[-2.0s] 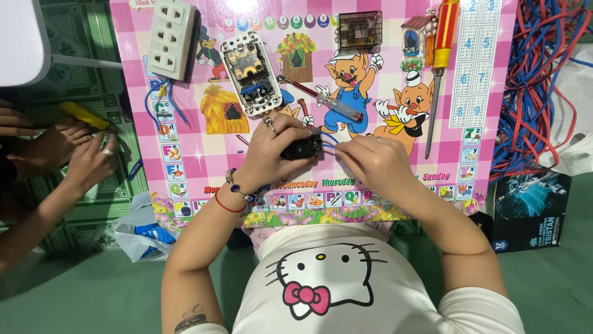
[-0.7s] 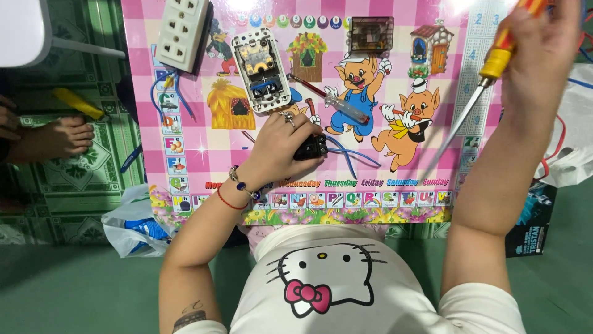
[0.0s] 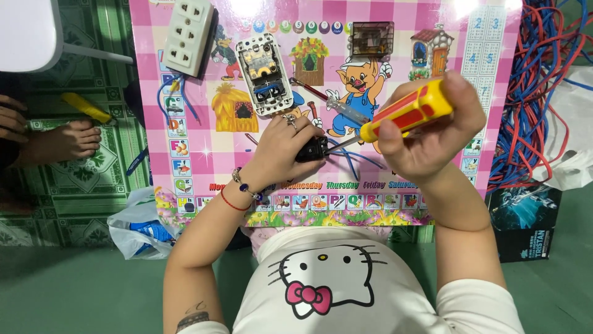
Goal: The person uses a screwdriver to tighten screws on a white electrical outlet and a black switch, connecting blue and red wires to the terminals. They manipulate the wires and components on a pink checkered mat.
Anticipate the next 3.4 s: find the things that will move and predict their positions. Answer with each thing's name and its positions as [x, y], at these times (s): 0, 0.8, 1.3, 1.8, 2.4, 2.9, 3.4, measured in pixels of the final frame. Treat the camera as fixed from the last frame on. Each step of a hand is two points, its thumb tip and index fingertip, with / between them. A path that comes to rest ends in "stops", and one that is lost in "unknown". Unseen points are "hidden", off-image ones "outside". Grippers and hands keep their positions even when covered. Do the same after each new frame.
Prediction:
large screwdriver with yellow and red handle: [382, 127] [365, 165] [360, 179] [358, 174] [365, 184] [357, 197] [351, 196]
right hand: [392, 118]/[443, 86] [365, 198]/[416, 165] [356, 202]/[376, 191] [360, 217]/[399, 187] [371, 204]/[369, 203] [365, 243]/[367, 205] [369, 220]/[369, 208]

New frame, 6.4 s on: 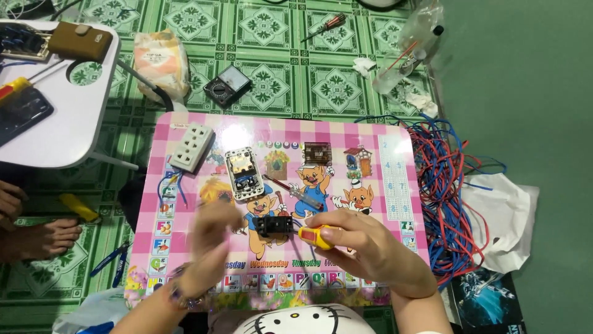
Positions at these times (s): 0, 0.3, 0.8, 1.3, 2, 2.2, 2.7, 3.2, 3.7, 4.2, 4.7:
large screwdriver with yellow and red handle: [311, 235] [311, 231] [312, 217] [313, 225] [313, 223] [304, 221] [308, 223] [302, 215] [309, 219] [309, 222] [315, 233]
black switch with blue wires: [275, 225] [282, 224] [285, 226] [287, 225] [282, 221] [282, 223] [281, 224] [278, 222] [279, 218] stops
left hand: [244, 253]/[235, 240] [292, 251]/[294, 214] [292, 237]/[294, 220] [291, 236]/[296, 220] [289, 232]/[295, 218] [288, 231]/[295, 218] [286, 232]/[294, 221] [291, 232]/[294, 219] stops
right hand: [316, 248]/[323, 232] [314, 247]/[323, 232] [317, 237]/[334, 217] [318, 238]/[327, 230] [309, 241]/[317, 226] [306, 236]/[305, 228] [305, 245]/[312, 221] [313, 239]/[318, 216] [323, 252]/[322, 224] [329, 244]/[325, 237] [334, 255]/[324, 229]

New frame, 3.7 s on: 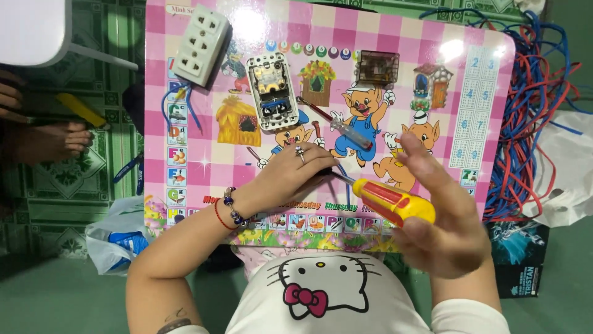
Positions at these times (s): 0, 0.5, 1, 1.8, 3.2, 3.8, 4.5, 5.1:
large screwdriver with yellow and red handle: [375, 195] [378, 198] [377, 203] [410, 220] [381, 218] [391, 201] [393, 191] [398, 189]
black switch with blue wires: [322, 171] [324, 169] [324, 169] [332, 180] [326, 180] [329, 179] stops
left hand: [330, 176]/[336, 163] [330, 174]/[336, 162] [328, 175]/[335, 161] [345, 183]/[349, 167] [339, 180]/[341, 173] [343, 178]/[344, 170] [341, 177]/[341, 171] [338, 175]/[338, 171]
right hand: [387, 237]/[405, 219] [403, 236]/[403, 231] [398, 237]/[393, 206] [388, 219]/[418, 206] [413, 229]/[398, 197] [386, 196]/[429, 205] [390, 213]/[402, 196] [397, 214]/[394, 198]

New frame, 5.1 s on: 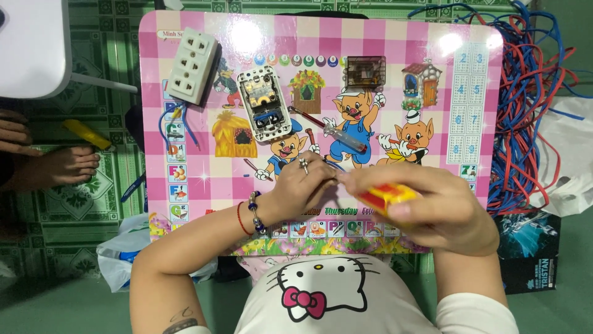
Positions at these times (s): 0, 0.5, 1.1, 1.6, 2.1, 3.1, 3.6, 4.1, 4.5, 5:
large screwdriver with yellow and red handle: [372, 194] [366, 181] [464, 98] [439, 95] stops
black switch with blue wires: [325, 182] [322, 177] [324, 173] [256, 171] [256, 171] [236, 164] [240, 149] [270, 143] hidden hidden
open white outlet with exposed terminals: [264, 103] [264, 103] [264, 103] [264, 103] [278, 123] [341, 165] [336, 163] [336, 166] [335, 165] [340, 167]
clear tester screwdriver with red shaft: [329, 129] [329, 129] [329, 129] [329, 129] [338, 136] [413, 81] stops
left hand: [332, 179]/[332, 176] [338, 180]/[336, 168] [329, 170]/[327, 161] [272, 148]/[262, 96] [290, 164]/[281, 81] [297, 199]/[296, 194] [316, 146]/[317, 140] [348, 127]/[355, 114] [327, 140]/[337, 134] [321, 146]/[329, 146]
right hand: [385, 216]/[379, 201] [397, 196]/[393, 187] [473, 50]/[487, 21] [382, 101]/[382, 85] [355, 154]/[374, 151] [359, 172]/[342, 154] [345, 183]/[342, 142] [346, 180]/[345, 140] [352, 173]/[351, 145] [359, 170]/[359, 148]

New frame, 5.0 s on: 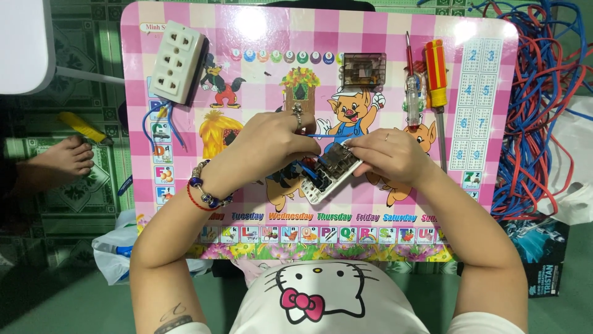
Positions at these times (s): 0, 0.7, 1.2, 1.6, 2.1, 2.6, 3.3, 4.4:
left hand: [310, 150]/[318, 150] [316, 154]/[317, 153] [329, 156]/[335, 145] [324, 141]/[330, 139] [325, 139]/[332, 139] [332, 147]/[335, 143] [338, 146]/[336, 144] [337, 148]/[337, 144]

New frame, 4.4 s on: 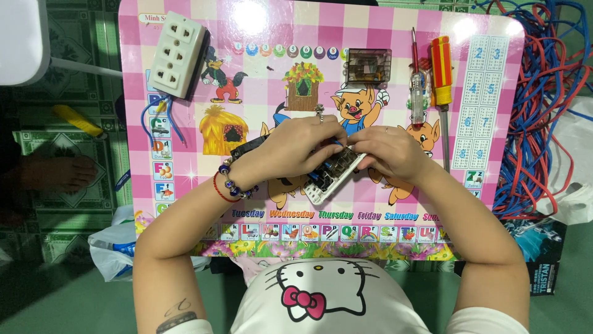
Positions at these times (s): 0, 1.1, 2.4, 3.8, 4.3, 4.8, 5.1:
open white outlet with exposed terminals: [334, 173] [336, 173] [340, 159] stops
left hand: [340, 146]/[340, 142] [337, 146]/[334, 148] [406, 190]/[419, 172] unknown
right hand: [354, 167]/[353, 150] [356, 165]/[352, 149] [512, 119]/[458, 70] [494, 77]/[479, 40] [489, 77]/[474, 48] [519, 78]/[478, 48] [450, 73]/[441, 70]

